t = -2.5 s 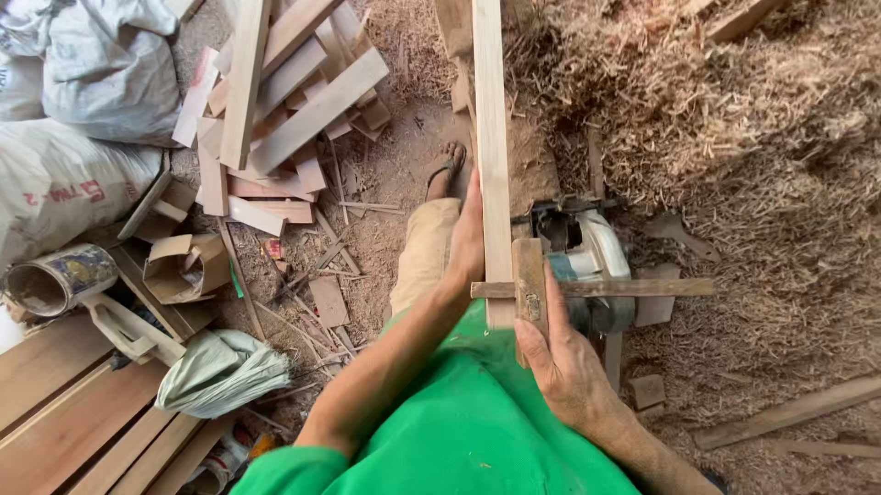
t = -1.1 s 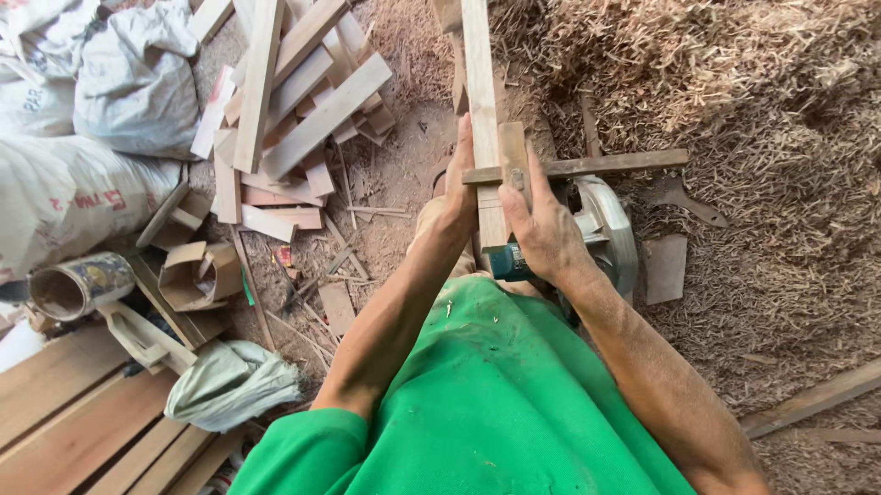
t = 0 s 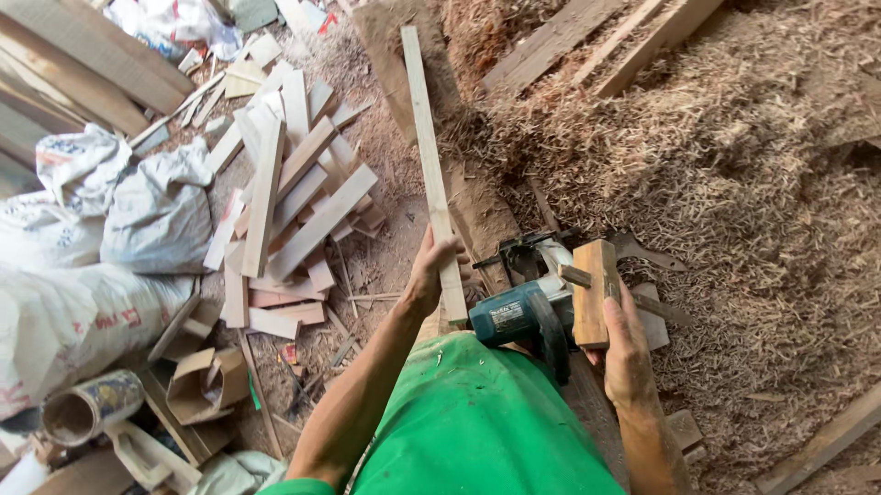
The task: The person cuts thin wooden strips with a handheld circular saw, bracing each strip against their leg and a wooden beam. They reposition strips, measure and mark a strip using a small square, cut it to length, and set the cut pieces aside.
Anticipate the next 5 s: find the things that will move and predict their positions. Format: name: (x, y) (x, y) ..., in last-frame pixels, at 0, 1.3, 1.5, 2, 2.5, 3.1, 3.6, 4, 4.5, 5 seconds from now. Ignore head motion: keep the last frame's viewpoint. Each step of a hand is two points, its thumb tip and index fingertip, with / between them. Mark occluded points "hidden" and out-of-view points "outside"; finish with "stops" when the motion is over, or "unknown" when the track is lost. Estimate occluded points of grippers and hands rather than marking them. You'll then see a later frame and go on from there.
wooden marking gauge: (596, 289) (604, 336) (598, 366) (597, 298) (502, 227) (462, 257) (465, 236) (464, 189) (472, 239) (463, 238)
pale wooden plank: (432, 172) (611, 147) stops
pinkish-tan wooden plank: (553, 41) (553, 41) (553, 41) (597, 29) (423, 192) (442, 207) (437, 200) (440, 206) (428, 211) (423, 221)
left hand: (450, 242)/(448, 221) (544, 121)/(535, 99) (535, 94)/(501, 72) (524, 113)/(518, 109) (408, 338)/(390, 307) (439, 389)/(423, 325) (444, 371)/(426, 313) (447, 378)/(430, 317) (436, 327)/(433, 306) (425, 304)/(459, 304)
right hand: (613, 300)/(602, 269) (614, 348)/(618, 329) (611, 370)/(617, 368) (609, 305)/(618, 298) (516, 233)/(514, 214) (449, 270)/(474, 232) (453, 237)/(476, 205) (452, 191)/(478, 163) (482, 239)/(478, 222) (468, 245)/(473, 218)

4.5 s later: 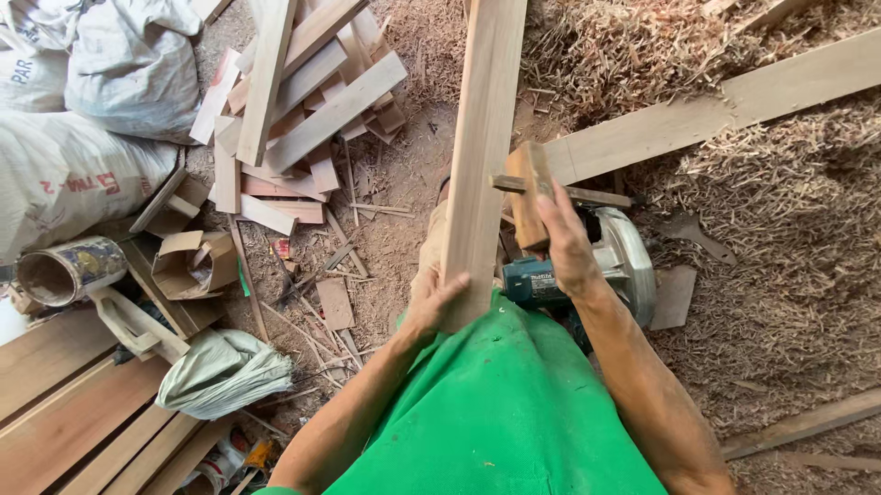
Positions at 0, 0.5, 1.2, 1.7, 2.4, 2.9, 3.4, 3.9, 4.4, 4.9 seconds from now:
wooden marking gauge: (530, 190) (531, 194) (517, 168) (520, 197) (515, 173) (507, 171) outside outside outside (537, 2)
pinkish-tan wooden plank: (485, 144) (480, 159) (491, 185) (492, 178) (487, 185) (479, 146) (487, 132) (497, 97) stops
left hand: (466, 277)/(461, 250) (455, 248)/(491, 253) (467, 253)/(518, 274) (470, 256)/(516, 276) (464, 249)/(512, 277) (487, 242)/(473, 209) (509, 91)/(478, 35) (518, 60)/(496, 27) (507, 95)/(488, 50) (510, 95)/(486, 54)
right hand: (546, 196)/(539, 169) (540, 208)/(543, 169) (514, 184)/(544, 146) (510, 209)/(543, 159) (505, 181)/(535, 140) (500, 182)/(524, 146) outside outside outside (535, 7)/outside

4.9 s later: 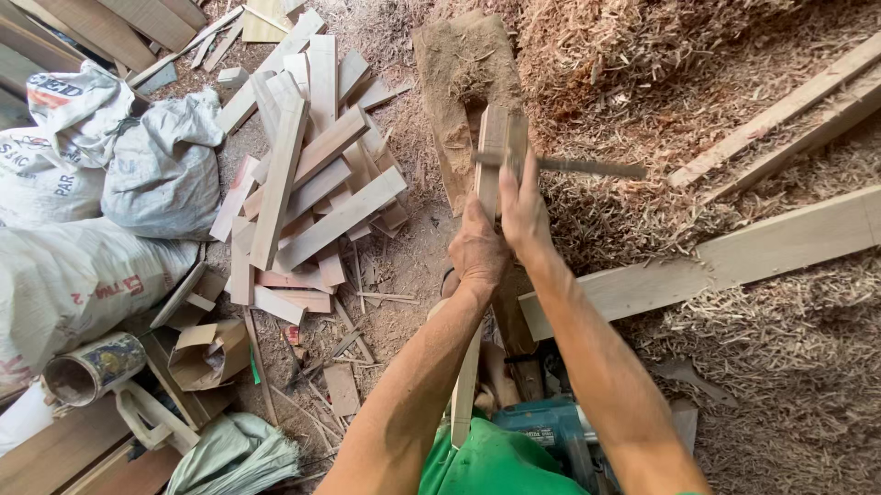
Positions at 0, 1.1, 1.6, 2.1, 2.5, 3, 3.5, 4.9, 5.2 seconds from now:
wooden marking gauge: (516, 159) (554, 148) (584, 365) (630, 402) outside outside outside (676, 492) outside
pinkish-tan wooden plank: (478, 254) (476, 254) (478, 236) (469, 114) (566, 331) (581, 359) (589, 283) (576, 305) (590, 350)
left hand: (497, 231)/(473, 197) (486, 218)/(474, 196) (493, 191)/(476, 165) (503, 248)/(413, 188) (588, 329)/(542, 295) (571, 389)/(614, 275) (602, 259)/(617, 218) (582, 260)/(615, 235) (595, 312)/(627, 264)
right hand: (513, 170)/(534, 149) (554, 163)/(567, 143) (606, 388)/(607, 347) (655, 447)/(657, 370) outside outside outside outside/(749, 424) outside

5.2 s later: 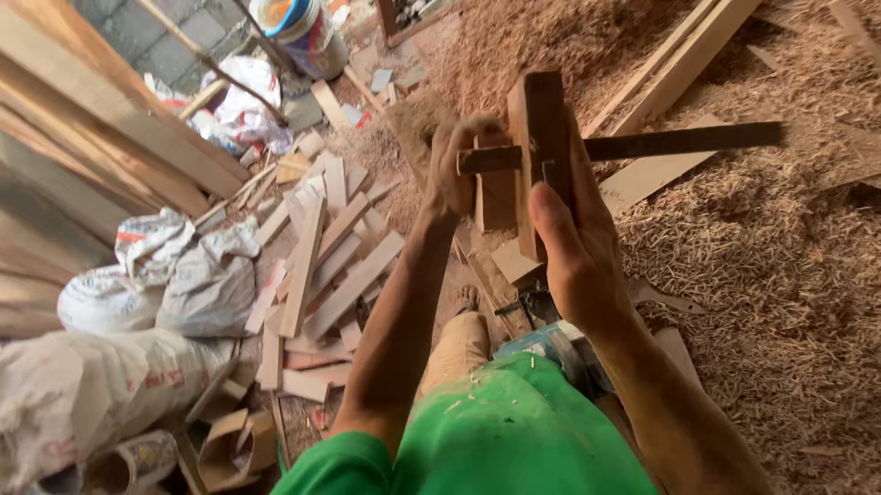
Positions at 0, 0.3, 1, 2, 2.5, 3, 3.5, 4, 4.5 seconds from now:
wooden marking gauge: (541, 155) (558, 150) (607, 256) (520, 259) (502, 275) (500, 274) (498, 265) (496, 257) (493, 252)
pinkish-tan wooden plank: (496, 186) (512, 190) (479, 164) (464, 199) (469, 210) (469, 207) (470, 210) (467, 203) (462, 197)
left hand: (472, 134)/(499, 133) (486, 128)/(515, 150) (524, 233)/(527, 234) (478, 208)/(444, 175) stops
right hand: (543, 194)/(567, 124) (555, 166)/(582, 94) (619, 271)/(617, 232) (519, 267)/(527, 245) (499, 288)/(510, 265) (494, 280)/(508, 260) (493, 277)/(507, 254) (490, 268)/(505, 248) (486, 263)/(501, 239)

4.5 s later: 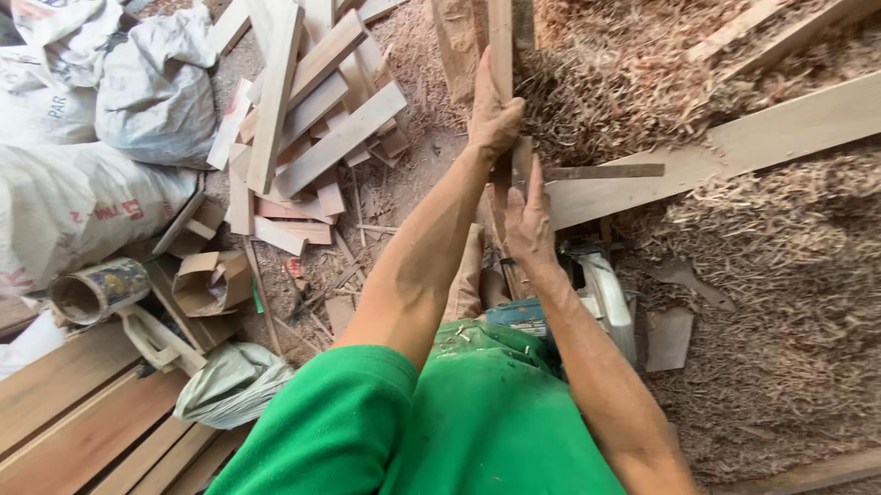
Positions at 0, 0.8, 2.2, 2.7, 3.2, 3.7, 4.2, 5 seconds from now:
wooden marking gauge: (523, 172) (618, 334) (661, 363) (631, 337) (576, 329) (565, 336) (544, 331) (654, 367)
pale wooden plank: (713, 154) (713, 154) (719, 183) (535, 109) (448, 163) (476, 184) (481, 166) (576, 100)
pinkish-tan wooden plank: (501, 69) (500, 65) (810, 234) stops
left hand: (518, 98)/(485, 33) (502, 108)/(483, 46) (549, 231)/(556, 203) (477, 257)/(464, 228) (435, 220)/(468, 209) (470, 277)/(475, 226) (430, 208)/(488, 188) outside/(619, 23)
right hand: (510, 188)/(538, 154) (621, 361)/(634, 318) (661, 379)/(676, 340) (639, 348)/(650, 310) (586, 346)/(598, 297) (576, 353)/(578, 303) (555, 348)/(568, 280) (620, 341)/(703, 222)

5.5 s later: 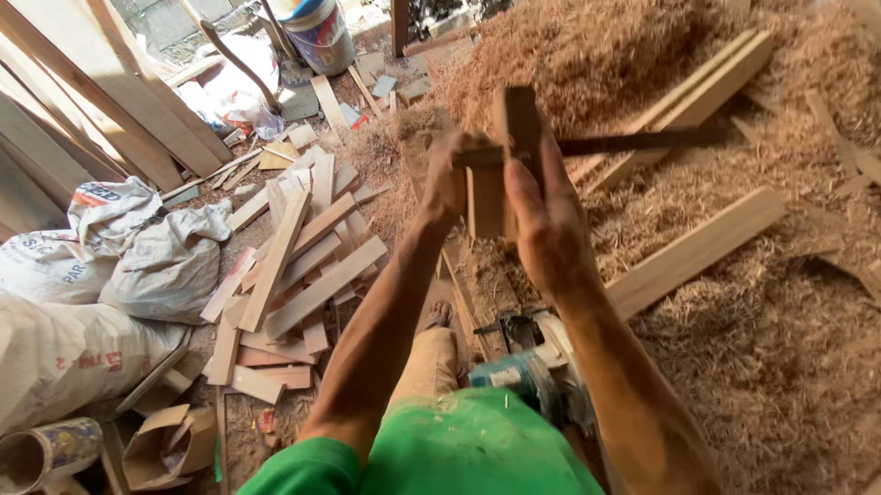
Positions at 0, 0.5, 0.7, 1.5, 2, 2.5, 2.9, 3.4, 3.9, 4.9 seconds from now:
wooden marking gauge: (519, 151) (519, 144) (512, 149) (542, 237) stops
teal circular saw: (530, 368) (530, 368) (530, 368) (530, 368) (529, 357) (543, 376) (551, 403) (545, 428) (532, 417) (491, 415)
pale wooden plank: (486, 199) (481, 190) (467, 189) (416, 241) (374, 285) (338, 314) (393, 283) (416, 281) (418, 266) (416, 266)
left hand: (479, 150)/(485, 153) (468, 128)/(477, 145) (447, 120)/(466, 140) unknown
right hand: (520, 170)/(535, 116) (512, 164)/(534, 107) (523, 170)/(534, 106) (580, 293)/(603, 271) (537, 391)/(562, 373) (543, 407)/(555, 409) (551, 450)/(573, 447) (539, 477)/(560, 480) (520, 457)/(537, 453) (466, 462)/(484, 459)

